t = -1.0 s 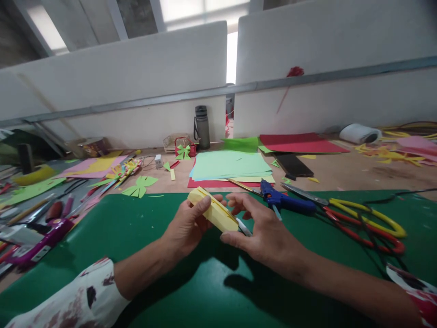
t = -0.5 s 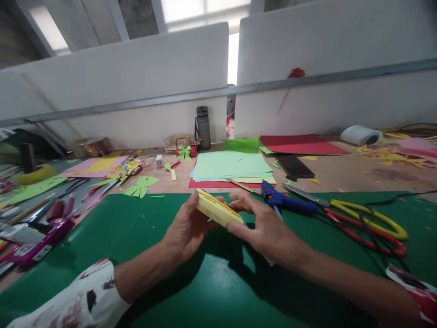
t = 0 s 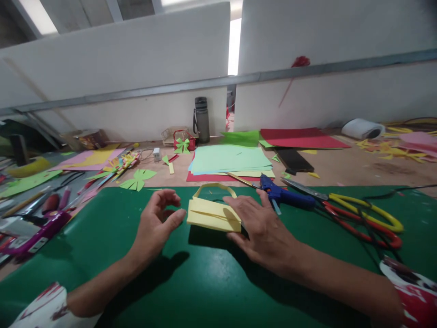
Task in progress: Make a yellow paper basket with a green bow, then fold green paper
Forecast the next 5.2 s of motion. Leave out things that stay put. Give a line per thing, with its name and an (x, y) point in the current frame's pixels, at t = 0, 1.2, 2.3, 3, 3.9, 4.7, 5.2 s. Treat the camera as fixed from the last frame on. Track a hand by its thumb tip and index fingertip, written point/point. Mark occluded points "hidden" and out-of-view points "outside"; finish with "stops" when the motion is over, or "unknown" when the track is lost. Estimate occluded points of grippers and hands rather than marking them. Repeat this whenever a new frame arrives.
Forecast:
yellow paper basket: (214, 214) (212, 223) (204, 192) (205, 188) (208, 186) (214, 194) (214, 194)
white marker pen: hidden hidden (241, 222) (225, 224) (233, 203) stops
blue hot glue gun: (280, 194) (280, 194) (280, 194) (280, 194) (270, 184) (277, 192) (283, 195)
left hand: (186, 209)/(180, 197) (198, 239)/(199, 214) (192, 199)/(197, 187) (192, 194)/(198, 182) (197, 193)/(199, 180) (201, 204)/(207, 187) (162, 181)/(161, 177)
right hand: (233, 230)/(223, 202) (228, 237)/(223, 219) (251, 231)/(234, 216) (250, 229)/(226, 222) (277, 200)/(270, 201) (299, 195)/(280, 183) unknown

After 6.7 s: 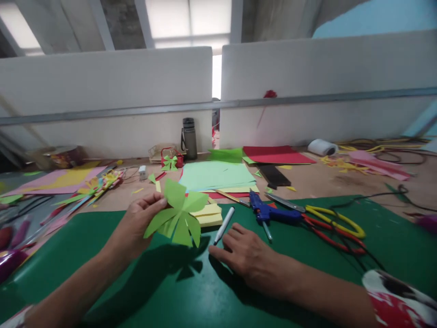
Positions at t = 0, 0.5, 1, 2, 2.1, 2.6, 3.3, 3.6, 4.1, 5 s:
white marker pen: (224, 225) (226, 218) (223, 211) stops
large green paper bow cutout: hidden hidden (212, 260) (209, 265) (207, 266) (207, 263) (210, 263) (205, 254) (207, 251) (206, 236)
right hand: (227, 256)/(213, 253) (234, 235)/(229, 235) (236, 226)/(225, 229) (230, 241)/(219, 221) (229, 242)/(217, 222) (229, 240)/(220, 222) (226, 235)/(214, 220) (226, 229)/(216, 214) (226, 227)/(220, 207) (221, 243)/(216, 221)

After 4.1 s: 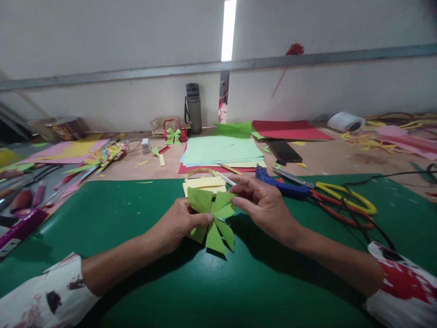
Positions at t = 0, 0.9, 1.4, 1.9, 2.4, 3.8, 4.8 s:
large green paper bow cutout: (212, 217) (212, 204) (215, 209) (221, 209) (263, 197) (234, 183) (203, 180)
scissors with red and yellow handles: (327, 194) (327, 194) (327, 194) (327, 194) (314, 190) hidden (256, 192)
left hand: (220, 217)/(219, 210) (216, 203)/(217, 200) (219, 208)/(222, 202) (225, 207)/(224, 203) (273, 195)/(267, 195) (242, 182)/(236, 180) (206, 175)/(209, 177)
right hand: (232, 197)/(226, 178) (226, 211)/(221, 192) (228, 206)/(232, 211) (242, 195)/(237, 191) (322, 185)/(312, 185) unknown

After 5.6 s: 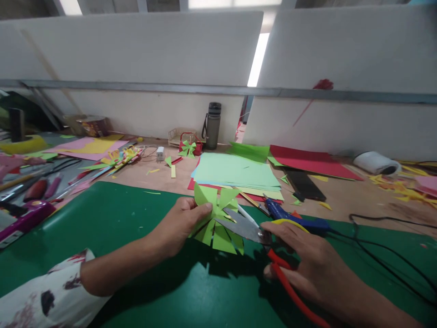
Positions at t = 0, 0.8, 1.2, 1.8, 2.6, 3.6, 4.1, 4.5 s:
large green paper bow cutout: (215, 214) (216, 215) (215, 215) (215, 215) (216, 216) (221, 220) (218, 225) (217, 227)
scissors with red and yellow handles: (268, 239) (271, 243) (271, 244) (272, 242) (274, 239) (277, 241) (275, 241) (275, 244)
left hand: (220, 205)/(222, 213) (222, 204)/(226, 213) (220, 204)/(224, 214) (222, 204)/(222, 217) (223, 205)/(224, 215) (226, 214)/(224, 228) (224, 217)/(222, 226) (223, 218)/(224, 225)
right hand: (269, 260)/(261, 229) (272, 266)/(262, 233) (274, 263)/(263, 233) (273, 258)/(264, 231) (275, 257)/(268, 229) (276, 260)/(269, 231) stops

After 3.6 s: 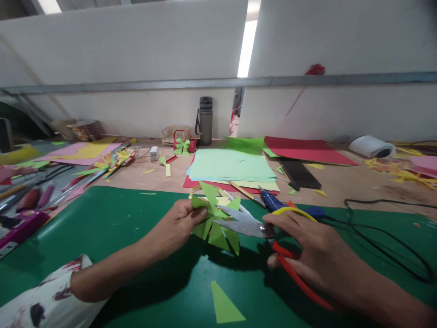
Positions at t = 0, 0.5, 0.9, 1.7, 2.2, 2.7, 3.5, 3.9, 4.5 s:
large green paper bow cutout: (213, 215) (211, 221) (210, 222) (210, 225) (209, 226) (210, 225) (215, 223) (220, 220) (229, 215)
scissors with red and yellow handles: (270, 231) (268, 232) (268, 235) (268, 236) (267, 237) (268, 236) (283, 210) (298, 222) (288, 179)
left hand: (218, 209)/(217, 223) (216, 213)/(215, 221) (215, 214)/(218, 220) (216, 218)/(216, 225) (216, 219)/(217, 224) (217, 219)/(217, 226) (221, 222)/(219, 221) unknown
right hand: (272, 250)/(264, 222) (272, 249)/(263, 222) (274, 248)/(263, 224) (273, 250)/(262, 227) (273, 249)/(260, 228) (274, 246)/(262, 228) (279, 228)/(276, 200) (313, 238)/(293, 208) (290, 186)/(290, 177)

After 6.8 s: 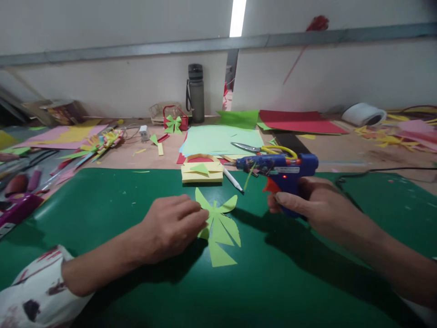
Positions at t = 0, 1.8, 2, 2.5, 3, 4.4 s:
large green paper bow cutout: (214, 214) (207, 207) (208, 206) (211, 206) (218, 208) (217, 204)
blue hot glue gun: (283, 173) (272, 198) (271, 197) (271, 194) hidden (270, 193)
left hand: (203, 221)/(206, 218) (209, 234)/(204, 234) (205, 230)/(203, 234) (210, 227)/(205, 225) (227, 234)/(218, 209) (235, 259)/(234, 214)
right hand: (270, 193)/(271, 203) (266, 217)/(278, 224) (264, 216)/(275, 224) (267, 214)/(276, 219) unknown

